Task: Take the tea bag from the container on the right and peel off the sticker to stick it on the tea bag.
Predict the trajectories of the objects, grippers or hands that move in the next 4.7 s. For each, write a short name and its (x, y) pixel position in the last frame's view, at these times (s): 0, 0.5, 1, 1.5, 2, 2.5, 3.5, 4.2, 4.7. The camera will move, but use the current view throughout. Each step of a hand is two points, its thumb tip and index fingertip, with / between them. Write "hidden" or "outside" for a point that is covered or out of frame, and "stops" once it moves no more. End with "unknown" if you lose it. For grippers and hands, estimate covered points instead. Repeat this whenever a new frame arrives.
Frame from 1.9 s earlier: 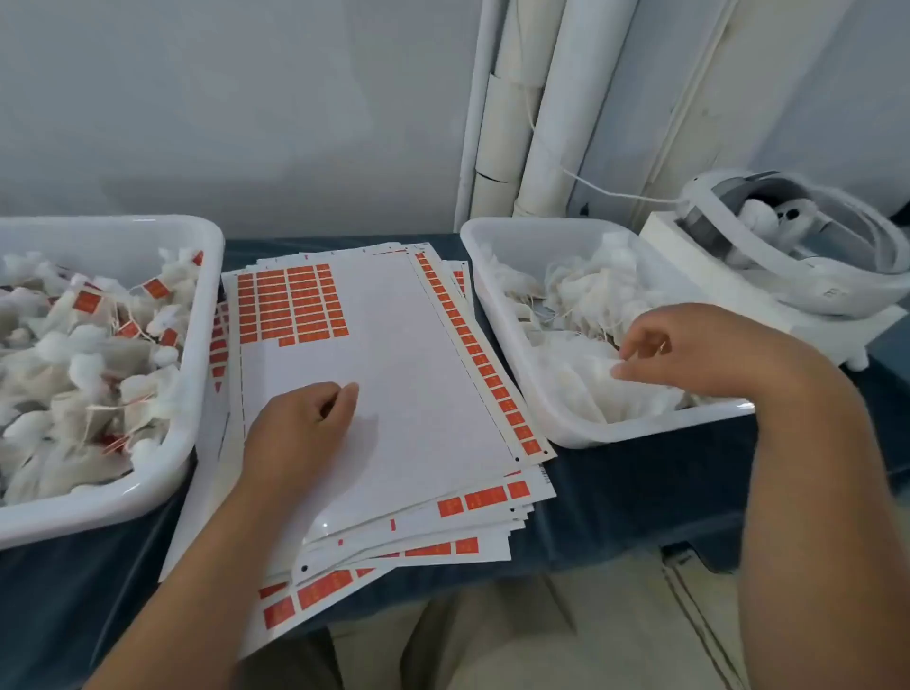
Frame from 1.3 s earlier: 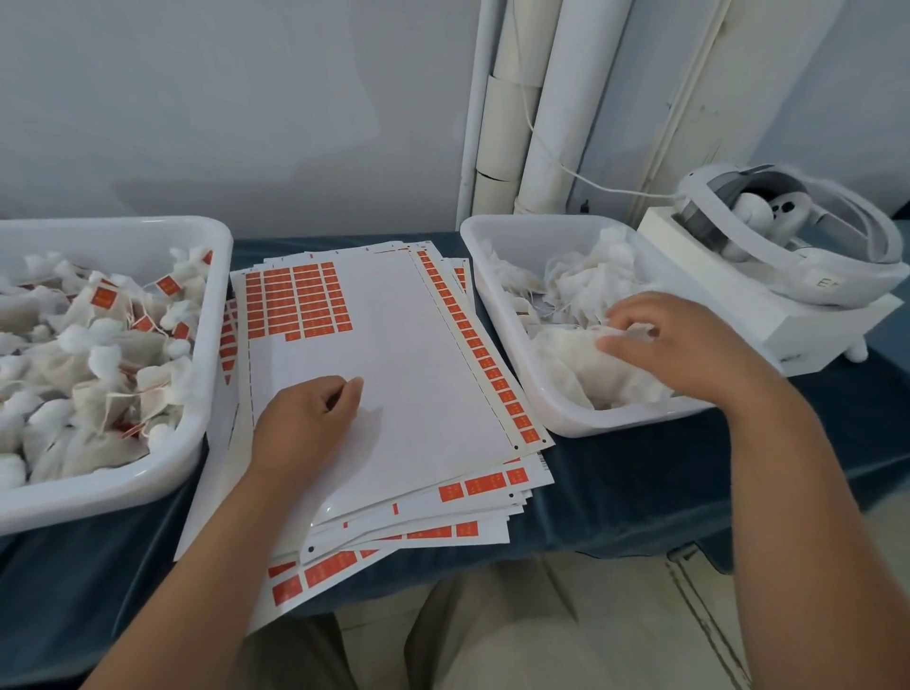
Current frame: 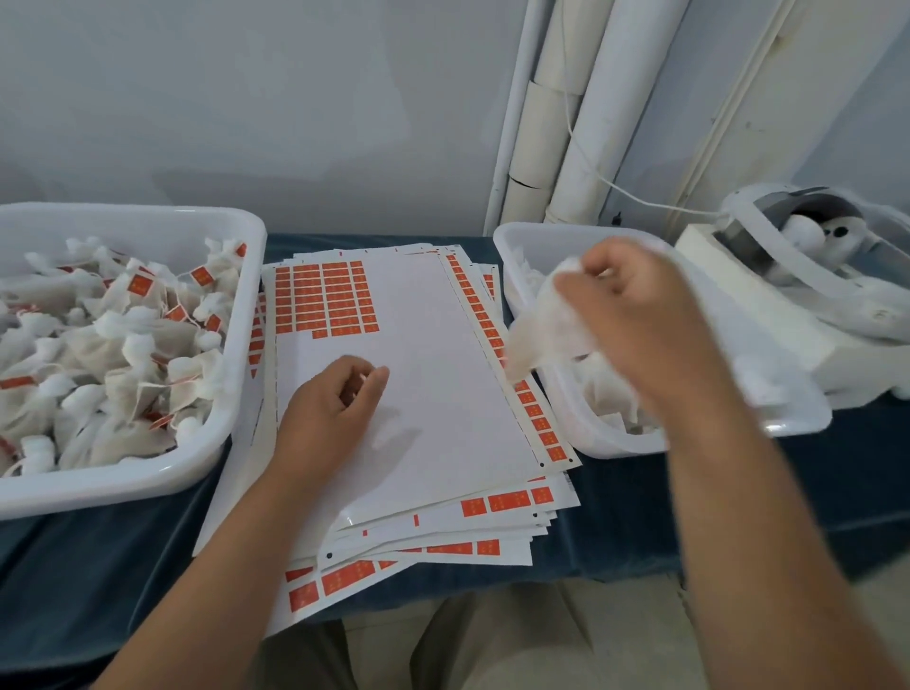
sheet of orange stickers: (401, 373) (401, 373) (401, 373) (401, 373) (401, 373) (401, 373) (444, 487) (442, 485) (438, 464)
white tea bag: (545, 327) (373, 379) (365, 376) (366, 387) (359, 398) (389, 417) (446, 500) (440, 511) (429, 515)
orange sticker: hidden hidden hidden hidden hidden hidden (336, 435) (336, 435) (364, 409)
left hand: (382, 367)/(377, 384) (401, 389)/(404, 351) (361, 346)/(392, 365) (363, 353)/(385, 378) (395, 371)/(394, 397) (350, 354)/(377, 362) (280, 440)/(286, 436) (327, 454)/(306, 425) (334, 416)/(339, 402)
right hand: (563, 272)/(562, 278) (390, 352)/(371, 366) (388, 344)/(365, 352) (393, 364)/(381, 366) (419, 353)/(438, 379) (445, 338)/(454, 354) (453, 376)/(474, 418) (443, 385)/(467, 421) (388, 392)/(395, 403)

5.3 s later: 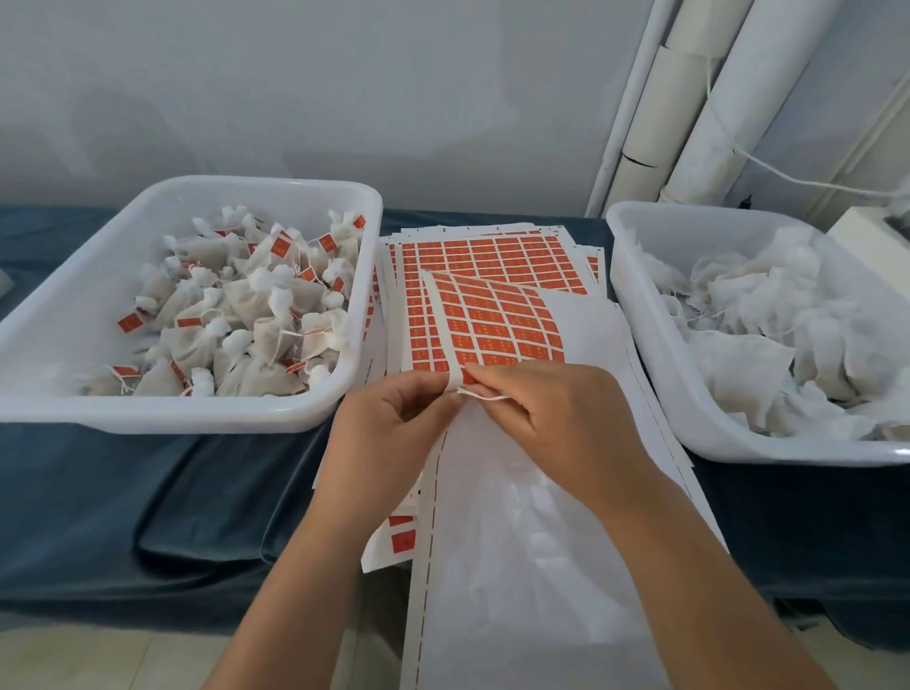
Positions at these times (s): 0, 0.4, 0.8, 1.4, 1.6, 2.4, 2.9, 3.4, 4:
white tea bag: hidden hidden hidden hidden hidden (531, 495) (544, 483) (538, 496) (483, 507)
orange sticker: (473, 374) (472, 378) (472, 378) (468, 390) (472, 385) (495, 364) (502, 380) (522, 409) (518, 419)
left hand: (461, 393)/(468, 380) (462, 395)/(464, 376) (469, 400)/(473, 385) (460, 401)/(460, 404) (459, 399)/(456, 402) (488, 366)/(504, 374) (493, 386)/(497, 397) (529, 401)/(551, 397) (508, 407)/(540, 423)
right hand: (476, 405)/(474, 364) (480, 392)/(496, 367) (470, 410)/(484, 376) (464, 412)/(476, 382) (476, 386)/(487, 385) (513, 351)/(490, 367) (531, 388)/(493, 398) (525, 376)/(486, 358) (523, 366)/(500, 399)

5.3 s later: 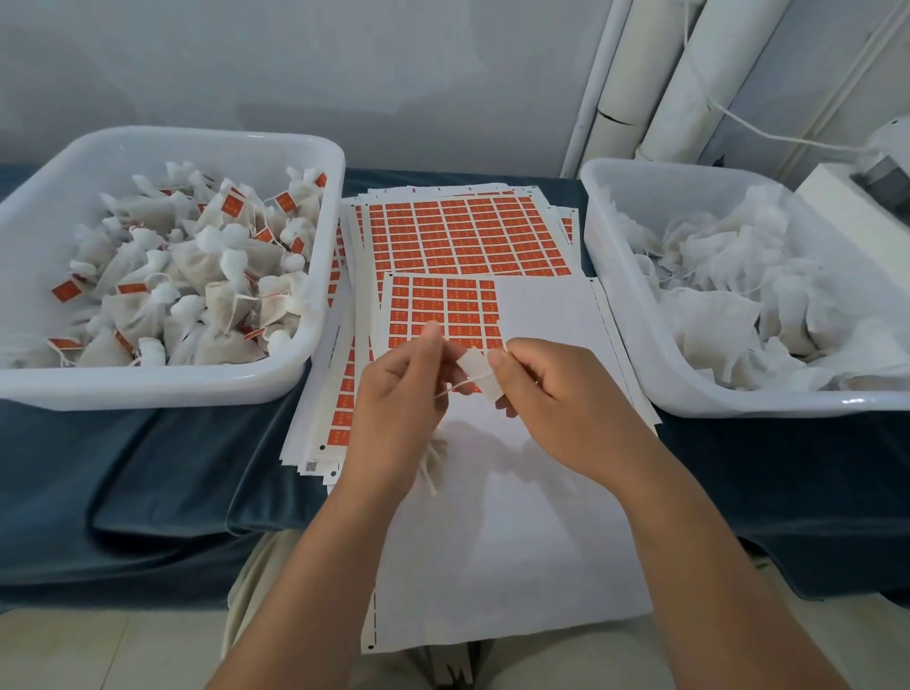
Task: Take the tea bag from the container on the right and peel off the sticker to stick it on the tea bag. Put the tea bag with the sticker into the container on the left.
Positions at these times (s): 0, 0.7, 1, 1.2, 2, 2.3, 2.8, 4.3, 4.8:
white tea bag: (431, 458) (426, 487) (423, 483) (426, 479) (435, 465) (334, 361) (117, 140) hidden hidden
white tea bag: hidden hidden hidden hidden (709, 326) (709, 326) (709, 326) (713, 325) (592, 349)
orange sticker: (479, 373) (497, 404) (498, 405) (494, 402) (481, 369) (484, 360) outside hidden hidden
left hand: (430, 324)/(469, 359) (489, 379)/(497, 385) (494, 374)/(494, 377) (490, 382)/(495, 378) (472, 353)/(481, 362) (478, 342)/(478, 358) outside (536, 361)/(536, 395) (652, 479)/(615, 308)
right hand: (494, 351)/(507, 396) (501, 359)/(501, 410) (502, 356)/(493, 400) (495, 345)/(484, 399) (482, 363)/(477, 382) (512, 352)/(477, 368) (493, 370)/(471, 396) (727, 307)/(735, 309) (586, 330)/(589, 350)

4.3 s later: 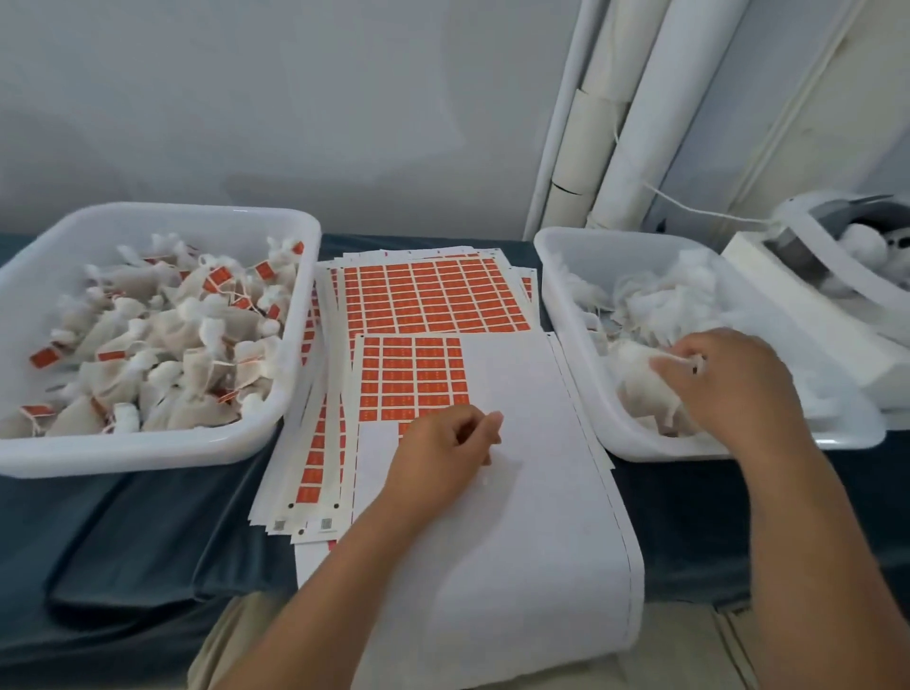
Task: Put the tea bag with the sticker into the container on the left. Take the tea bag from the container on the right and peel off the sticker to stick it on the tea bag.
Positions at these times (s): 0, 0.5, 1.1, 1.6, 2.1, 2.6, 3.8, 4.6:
sheet of orange stickers: (483, 477) (483, 477) (483, 477) (483, 477) (483, 477) (483, 477) (467, 467) (469, 507)
white tea bag: (651, 377) (535, 406) (446, 464) (441, 467) (434, 503) (472, 499) (474, 512) hidden
orange sticker: hidden hidden hidden hidden hidden (376, 416) (406, 395) (402, 412)
left hand: (495, 415)/(496, 447) (591, 525)/(552, 370) (441, 414)/(450, 408) (475, 437)/(475, 457) (436, 433)/(461, 475) (327, 388)/(354, 406) (382, 401)/(377, 395) (394, 432)/(400, 426)
right hand: (660, 361)/(668, 363) (529, 389)/(533, 407) (468, 433)/(460, 443) (488, 440)/(499, 478) (511, 399)/(500, 428) (508, 379)/(516, 424) (473, 386)/(470, 409) (401, 429)/(413, 411)

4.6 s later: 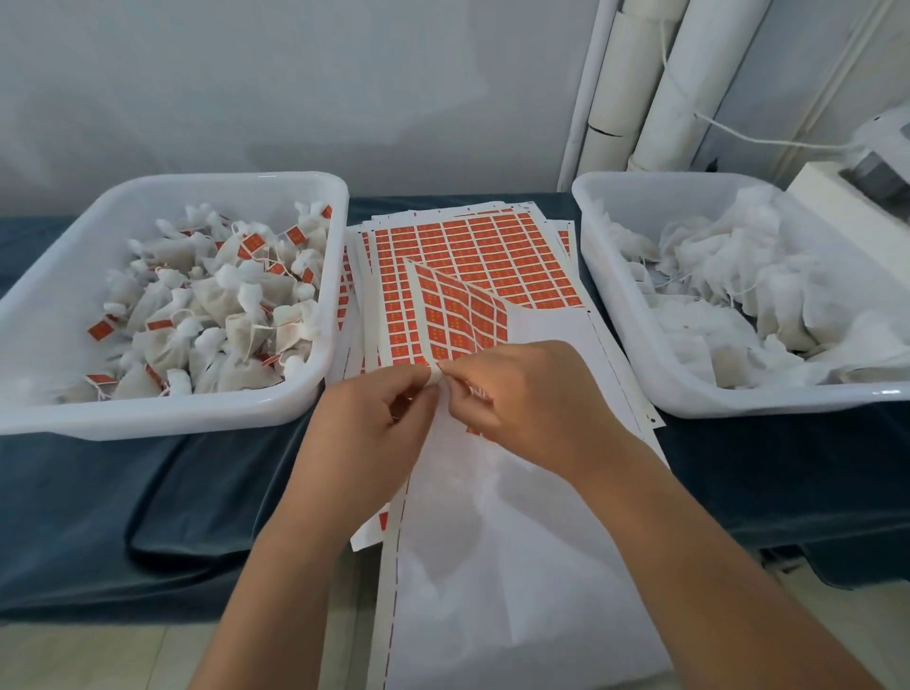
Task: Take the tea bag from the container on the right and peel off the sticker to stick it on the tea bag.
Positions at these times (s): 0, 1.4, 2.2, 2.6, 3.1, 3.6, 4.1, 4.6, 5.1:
sheet of orange stickers: (515, 462) (515, 425) stops
white tea bag: hidden (506, 452) (498, 477) (495, 493) (479, 482) (480, 509) (472, 522) (469, 514) (472, 512)
orange sticker: (442, 368) (459, 347) (495, 373) (512, 393) (502, 386) (498, 402) (502, 417) (501, 407) (489, 404)
left hand: (435, 389)/(441, 383) (445, 356)/(469, 352) (495, 369)/(512, 385) (498, 387)/(514, 401) (462, 374)/(494, 381) (495, 395)/(505, 389) (507, 412)/(518, 405) (495, 393)/(514, 405) (477, 390)/(496, 393)
right hand: (442, 386)/(453, 368) (520, 354)/(485, 334) (508, 359)/(507, 326) (510, 350)/(512, 318) (514, 346)/(521, 317) (508, 353)/(509, 325) (502, 362)/(502, 331) (508, 360)/(511, 333) (498, 392)/(478, 412)

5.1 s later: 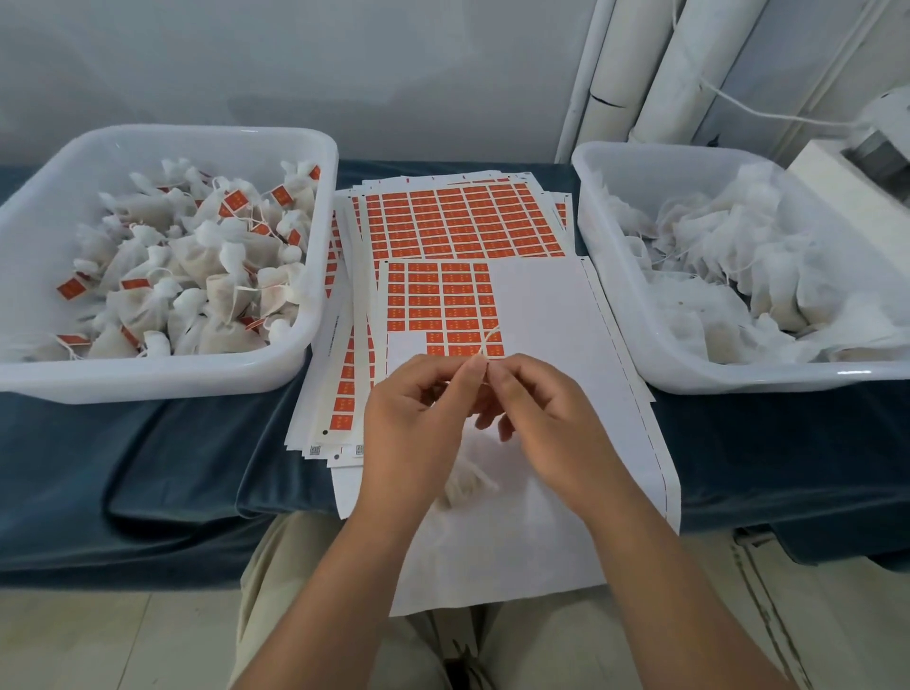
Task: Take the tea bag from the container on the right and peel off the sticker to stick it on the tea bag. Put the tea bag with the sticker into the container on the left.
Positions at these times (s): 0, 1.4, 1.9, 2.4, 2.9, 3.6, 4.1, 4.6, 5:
white tea bag: (462, 481) (284, 282) hidden hidden hidden hidden hidden hidden hidden
white tea bag: hidden hidden hidden (707, 310) (699, 312) (688, 275) (472, 371) (466, 398) (460, 410)
orange sticker: (482, 373) (246, 65) hidden hidden hidden hidden hidden hidden hidden
left hand: (470, 359)/(489, 362) (223, 46)/(252, 115) (192, 151)/(182, 144) (479, 270)/(482, 328) (471, 325)/(483, 367) (477, 317)/(489, 353) (484, 350)/(503, 351) (465, 375)/(492, 364) (497, 373)/(500, 394)
right hand: (491, 361)/(470, 381) (501, 378)/(478, 418) (488, 382)/(478, 419) (480, 354)/(472, 382) (685, 341)/(716, 357) (724, 237)/(709, 241) (480, 393)/(458, 372) (517, 362)/(484, 378) (549, 350)/(513, 370)

